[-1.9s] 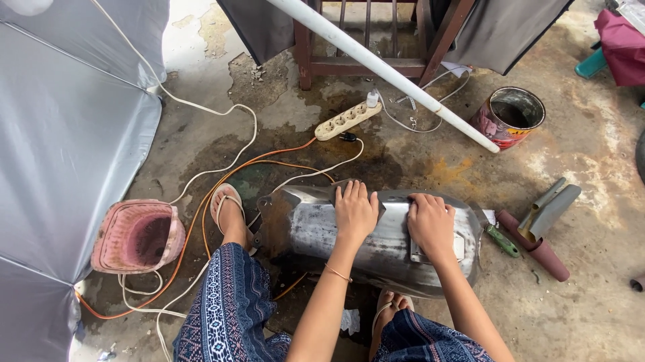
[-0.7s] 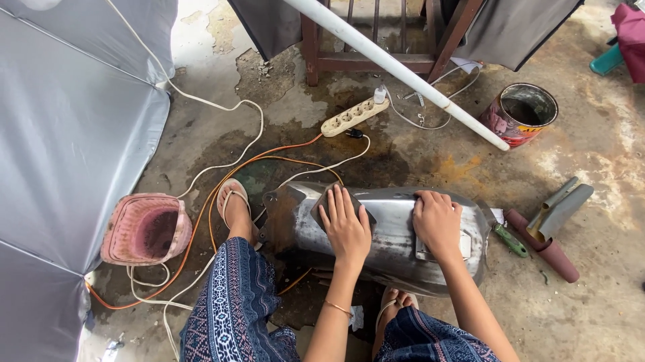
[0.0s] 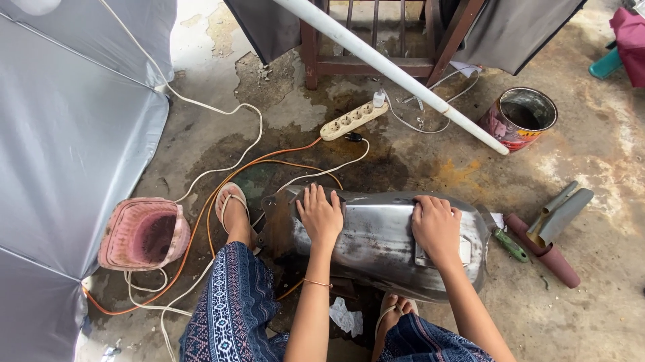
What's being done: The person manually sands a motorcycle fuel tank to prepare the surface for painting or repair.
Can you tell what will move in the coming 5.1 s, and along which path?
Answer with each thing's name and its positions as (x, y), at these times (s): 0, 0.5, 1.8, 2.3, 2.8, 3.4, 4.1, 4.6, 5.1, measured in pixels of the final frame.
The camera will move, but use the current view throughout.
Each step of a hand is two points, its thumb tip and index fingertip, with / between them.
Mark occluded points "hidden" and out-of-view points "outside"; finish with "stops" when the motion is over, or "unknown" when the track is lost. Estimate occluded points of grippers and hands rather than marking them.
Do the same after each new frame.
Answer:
dark sandpaper sheet: (319, 204) (343, 218) (349, 201) (365, 219) (363, 200) (365, 207) (371, 201) (372, 214) (374, 202)
left hand: (336, 193)/(322, 187) (364, 216)/(346, 197) (372, 194)/(355, 185) (388, 219)/(372, 198) (386, 193)/(369, 185) (389, 205)/(372, 189) (395, 197)/(377, 189) (395, 214)/(382, 195) (399, 197)/(383, 196)

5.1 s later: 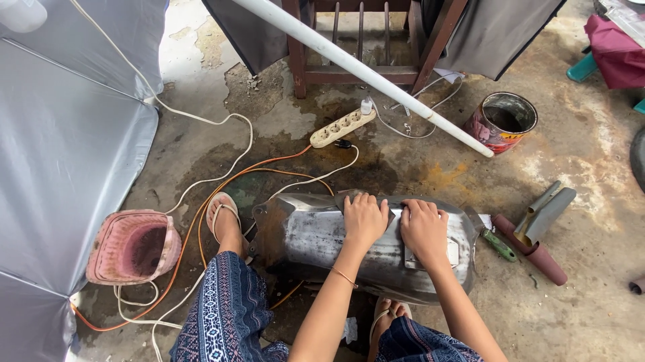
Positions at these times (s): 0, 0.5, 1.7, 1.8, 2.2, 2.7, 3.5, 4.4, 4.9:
dark sandpaper sheet: (364, 207) (365, 220) (366, 209) (367, 208) (364, 224) (360, 207) (347, 212) (314, 208) (320, 222)
left hand: (387, 202)/(373, 201) (389, 221)/(376, 203) (389, 206)/(374, 198) (389, 203)/(375, 199) (386, 227)/(374, 207) (381, 202)/(367, 195) (369, 209)/(355, 196) (333, 201)/(321, 193) (337, 216)/(320, 201)

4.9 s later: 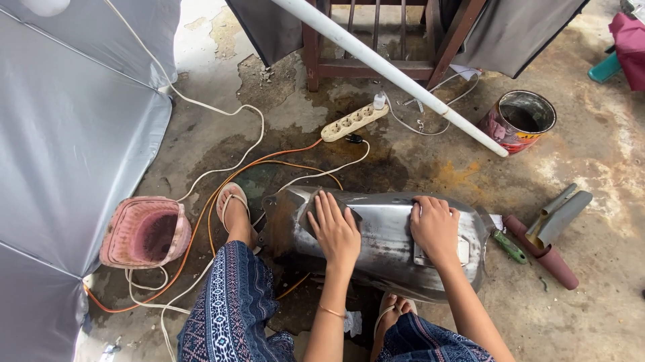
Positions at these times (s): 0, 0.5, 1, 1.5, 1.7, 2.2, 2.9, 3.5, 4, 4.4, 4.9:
dark sandpaper sheet: (330, 215) (317, 202) (339, 213) (339, 202) (351, 213) (364, 212) (377, 202) (378, 206) (374, 222) (376, 206) (374, 223)
left hand: (347, 209)/(330, 194) (332, 194)/(320, 185) (359, 210)/(343, 193) (361, 197)/(346, 186) (375, 212)/(361, 194) (388, 215)/(373, 195) (405, 209)/(393, 192) (404, 207)/(389, 191) (399, 223)/(386, 203) (402, 204)/(386, 190) (400, 227)/(386, 206)

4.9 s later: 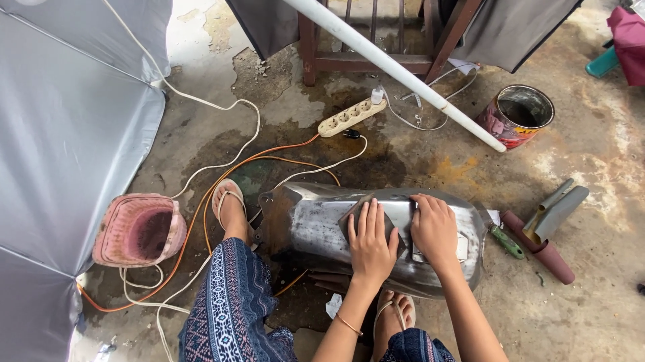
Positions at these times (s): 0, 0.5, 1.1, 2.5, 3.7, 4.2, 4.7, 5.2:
dark sandpaper sheet: (371, 223) (377, 203) (371, 210) (371, 210) (372, 222) (374, 203) (376, 213) (374, 209)
left hand: (397, 226)/(383, 206) (404, 205)/(387, 191) (399, 216)/(385, 197) (399, 217)/(384, 195) (397, 224)/(385, 203) (400, 207)/(387, 192) (401, 217)/(389, 197) (399, 213)/(388, 196)

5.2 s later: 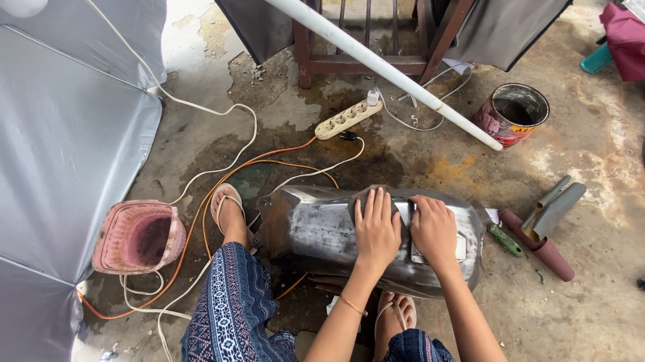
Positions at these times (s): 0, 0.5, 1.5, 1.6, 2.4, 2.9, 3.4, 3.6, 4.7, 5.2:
left hand: (399, 213)/(388, 195) (400, 207)/(390, 193) (402, 200)/(389, 190) (401, 200)/(389, 191) (397, 199)/(385, 188) (393, 216)/(382, 198) (394, 198)/(381, 188) (392, 205)/(381, 191) (400, 221)/(389, 201) (402, 208)/(390, 193)

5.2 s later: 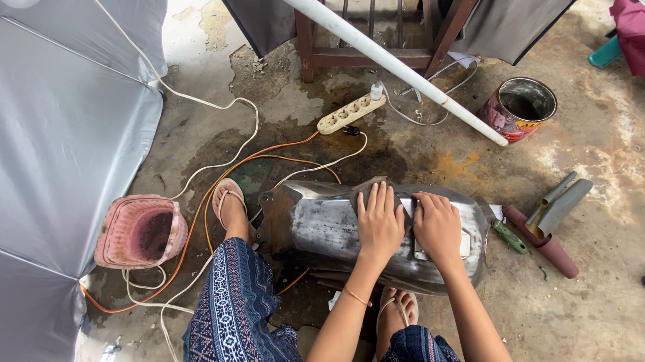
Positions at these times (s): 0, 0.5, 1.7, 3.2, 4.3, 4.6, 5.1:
dark sandpaper sheet: (378, 201) (378, 206) (376, 201) (374, 201) (376, 199) (375, 219) (367, 213)
left hand: (402, 205)/(391, 189) (403, 210)/(392, 192) (402, 202)/(388, 188) (400, 199)/(384, 187) (401, 199)/(388, 187) (402, 225)/(392, 204) (399, 220)/(393, 217)

